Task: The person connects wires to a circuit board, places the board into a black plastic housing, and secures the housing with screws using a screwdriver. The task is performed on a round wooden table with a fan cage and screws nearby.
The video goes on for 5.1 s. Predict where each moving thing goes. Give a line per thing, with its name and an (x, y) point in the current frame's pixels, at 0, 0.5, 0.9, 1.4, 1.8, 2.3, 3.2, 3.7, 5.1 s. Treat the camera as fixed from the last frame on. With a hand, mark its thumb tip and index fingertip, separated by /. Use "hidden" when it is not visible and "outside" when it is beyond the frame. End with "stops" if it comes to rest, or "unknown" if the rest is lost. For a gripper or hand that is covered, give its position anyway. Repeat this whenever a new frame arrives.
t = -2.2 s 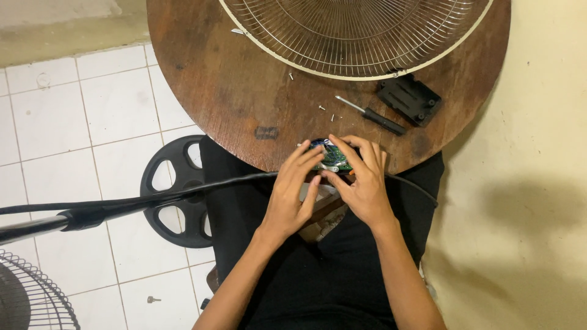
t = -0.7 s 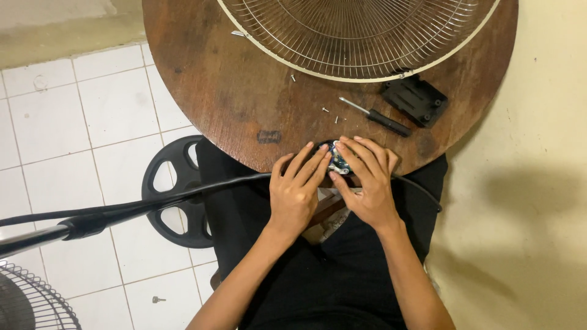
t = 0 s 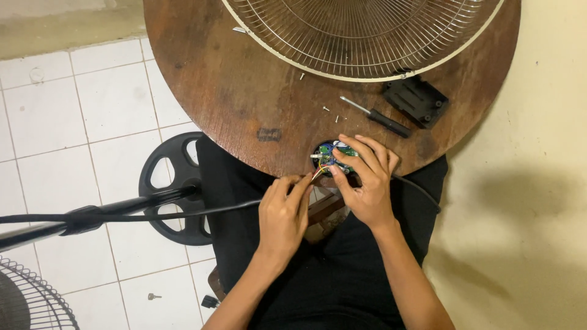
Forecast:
green circuit board: (336, 155) (337, 155) (342, 154) (323, 151) (302, 147) (303, 149) (309, 149) (309, 147) (308, 152)
black plastic housing base: (339, 159) (340, 158) (344, 157) (327, 154) (305, 149) (305, 150) (310, 151) stops
black fan cable with colored wires: (220, 210) (218, 186) (228, 177) (212, 183) (198, 189) (199, 184) (204, 184) (208, 181) (214, 187)
black power cord: (418, 187) (418, 187) (418, 187) (410, 193) (394, 193) (397, 193) (403, 193) stops
left hand: (308, 191)/(309, 174) (312, 178)/(310, 162) (332, 176)/(319, 138) (300, 166)/(292, 147) (281, 161)/(282, 143) (299, 163)/(292, 135) (303, 164)/(302, 144) (305, 164)/(309, 138) (319, 171)/(325, 147)
right hand: (330, 169)/(334, 154) (331, 166)/(335, 153) (334, 184)/(351, 136) (325, 178)/(344, 137) (301, 171)/(297, 133) (305, 174)/(301, 138) (308, 176)/(313, 130) (310, 166)/(315, 138) (327, 273)/(317, 252)

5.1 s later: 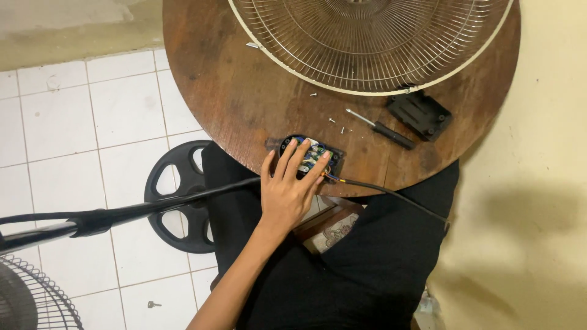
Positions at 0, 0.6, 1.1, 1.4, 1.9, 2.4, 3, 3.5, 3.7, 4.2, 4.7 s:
green circuit board: (310, 158) (311, 157) (312, 156) (312, 158) (316, 156) (322, 157) (313, 151) (306, 145) (304, 145) hidden hidden
black plastic housing cover: (419, 115) (419, 115) (419, 115) (419, 115) (436, 113) (375, 158) (343, 161) (335, 166) (334, 164) (326, 155) (323, 154)
black fan cable with colored wires: (216, 192) (216, 192) (216, 192) (216, 192) (216, 192) (216, 192) (218, 185) (218, 185) (216, 185) (216, 184) (205, 184)
left hand: (321, 176)/(327, 153) (321, 175)/(327, 153) (321, 175)/(328, 153) (321, 176)/(327, 154) (326, 176)/(331, 153) (327, 178)/(310, 145) (328, 181)/(294, 132) (336, 199)/(282, 122) (335, 199)/(277, 119) (265, 145)/(251, 122) (292, 178)/(282, 163)
right hand: (327, 273)/(319, 253) (331, 274)/(330, 254) (351, 241)/(355, 225) (412, 152)/(418, 133) (444, 136)/(450, 129) (417, 158)/(404, 157) (357, 150)/(358, 142) (327, 188)/(342, 141) (324, 186)/(340, 141) (314, 180)/(329, 132) (313, 177)/(328, 134)

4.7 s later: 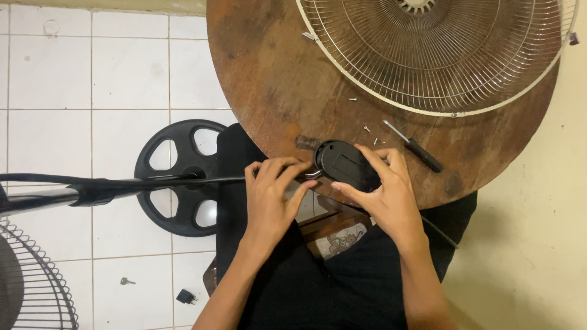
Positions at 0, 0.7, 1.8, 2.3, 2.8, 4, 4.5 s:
black plastic housing cover: (349, 166) (347, 160) (340, 160) stops
black fan cable with colored wires: (225, 180) (226, 185) (223, 182) (221, 185) (220, 180) (233, 190) (228, 182)
left hand: (313, 185)/(306, 167) (310, 186)/(317, 175) (309, 181)/(313, 172) (308, 177)/(307, 169) (313, 171)/(316, 136) (315, 186)/(320, 178) (307, 180)/(309, 173)
right hand: (335, 188)/(357, 145) (335, 182)/(358, 143) (326, 180)/(348, 134) (325, 184)/(346, 138) (343, 180)/(353, 126) (338, 189)/(361, 147) (333, 188)/(360, 151)

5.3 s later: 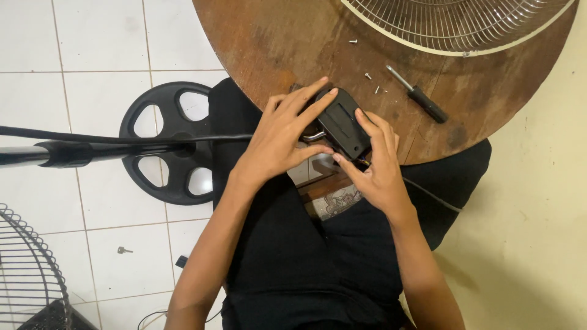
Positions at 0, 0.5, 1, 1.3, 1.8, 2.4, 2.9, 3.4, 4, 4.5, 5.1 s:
black plastic housing base: (340, 127) (345, 129) (345, 137) (344, 135) (351, 143) (344, 143) (345, 140) stops
black plastic housing cover: (344, 122) (348, 124) (347, 132) (347, 130) (353, 139) stops
black fan cable with colored wires: (225, 138) (229, 139) (227, 147) (225, 146) (233, 150) (223, 154) (234, 163) (237, 163) (236, 147) (235, 147) (243, 155)
black power cord: (428, 192) (445, 198) (448, 200) (450, 201) (451, 203) (449, 202) (445, 205) (443, 205) (444, 201) (449, 199) (459, 200)
left hand: (331, 153)/(334, 92) (331, 155)/(352, 102) (338, 161)/(361, 121) (333, 156)/(354, 118) (342, 167)/(363, 107) (322, 159)/(308, 124) (325, 161)/(322, 154) (317, 169)/(327, 156) (331, 154)/(335, 117) (345, 173)/(358, 99) (356, 171)/(327, 103)
right hand: (334, 158)/(358, 110) (345, 170)/(371, 113) (341, 170)/(371, 114) (343, 170)/(364, 121) (343, 172)/(371, 143) (347, 168)/(371, 141) (348, 166)/(372, 140) (349, 164)/(370, 134) (347, 169)/(368, 136) (351, 171)/(365, 135) (353, 169)/(380, 124)

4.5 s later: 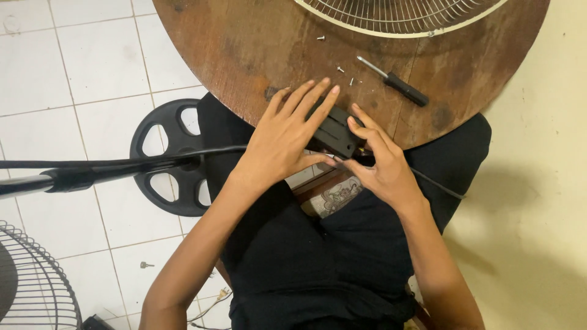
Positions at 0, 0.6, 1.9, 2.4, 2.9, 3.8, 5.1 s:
black plastic housing cover: (331, 128) (331, 129) (333, 126) (330, 125) (327, 123) (340, 126) (348, 152)
black fan cable with colored wires: (217, 150) (224, 158) (225, 173) (228, 170) (230, 175) (235, 169) (230, 168)
black power cord: (431, 181) (436, 184) (431, 182) hidden hidden hidden (418, 173)
left hand: (332, 164)/(333, 89) (341, 162)/(302, 96) (304, 149)/(314, 122) (311, 159)/(304, 134) (316, 149)/(307, 134) (323, 150)/(303, 120) (339, 162)/(325, 144)
right hand: (340, 162)/(348, 124) (340, 159)/(361, 112) (334, 156)/(361, 111) (319, 151)/(307, 106) (325, 156)/(310, 103) (333, 160)/(324, 110) (337, 172)/(340, 135)

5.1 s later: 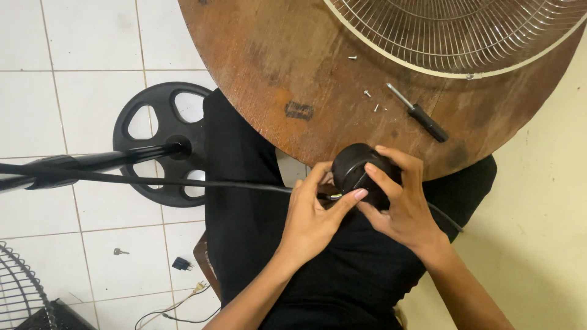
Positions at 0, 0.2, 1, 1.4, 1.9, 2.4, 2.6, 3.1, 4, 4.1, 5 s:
black plastic housing base: (360, 169) (361, 171) (359, 180) (358, 192) (351, 183) (347, 185) (347, 186) (350, 189) (350, 196) (351, 197) (358, 201)
black plastic housing cover: (372, 182) (366, 191) (358, 202) (355, 212) (350, 206) (345, 213) (345, 213) (350, 216) (350, 221) (351, 222) (356, 224)
black fan cable with colored wires: (246, 185) (242, 188) (250, 177) (250, 180) (241, 189) (238, 195) (238, 195) (241, 189) (245, 189) (245, 189) (250, 193)
black power cord: (445, 215) (449, 220) (451, 227) (455, 228) (458, 230) (464, 238) (468, 240) (470, 240) (461, 238) (461, 237) (469, 241)
left hand: (363, 194)/(348, 170) (352, 205)/(339, 178) (348, 213)/(329, 184) (349, 223)/(327, 191) (331, 198)/(319, 190) (326, 192)/(325, 191) (327, 190)/(324, 190) (332, 203)/(323, 192) (341, 217)/(326, 194) (340, 219)/(326, 195) (337, 227)/(332, 194)
right hand: (354, 197)/(369, 167) (355, 209)/(384, 155) (357, 226)/(377, 170) (369, 234)/(378, 181) (353, 247)/(386, 176) (360, 245)/(377, 193) (367, 241)/(378, 190) (369, 241)/(383, 195) (363, 238)/(388, 202) (362, 239)/(388, 205) (391, 240)/(397, 192)

